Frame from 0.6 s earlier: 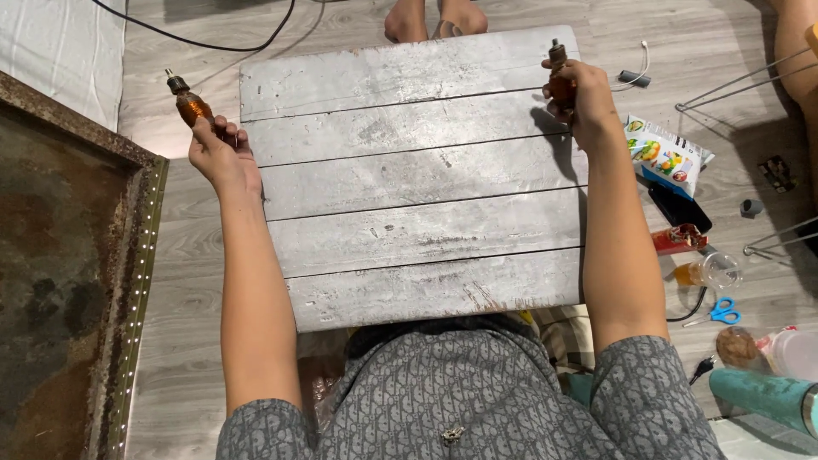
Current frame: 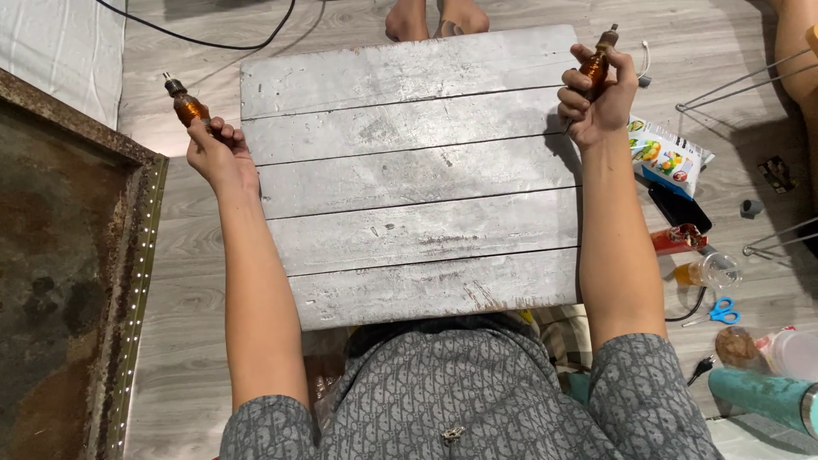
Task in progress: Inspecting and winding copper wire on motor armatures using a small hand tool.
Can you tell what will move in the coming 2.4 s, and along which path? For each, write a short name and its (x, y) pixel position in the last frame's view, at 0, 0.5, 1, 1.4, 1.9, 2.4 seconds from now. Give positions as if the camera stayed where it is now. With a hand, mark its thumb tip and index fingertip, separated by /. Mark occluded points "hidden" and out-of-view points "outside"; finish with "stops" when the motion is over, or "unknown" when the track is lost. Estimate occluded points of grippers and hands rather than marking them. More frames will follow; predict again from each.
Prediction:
copper-wound motor armature: (190, 110) (204, 101) (334, 107) (402, 146) (403, 166) (438, 199)
copper-wound motor armature: (593, 72) (569, 82) (537, 90) (547, 97) stops
left hand: (196, 120)/(203, 113) (215, 109)/(221, 112) (347, 123)/(343, 98) (395, 160)/(406, 157) (404, 184)/(408, 154) (436, 224)/(422, 118)
right hand: (613, 50)/(581, 47) (571, 78)/(568, 66) (532, 99)/(548, 54) (414, 174)/(395, 117) (433, 157)/(421, 159) (440, 176)/(424, 174)

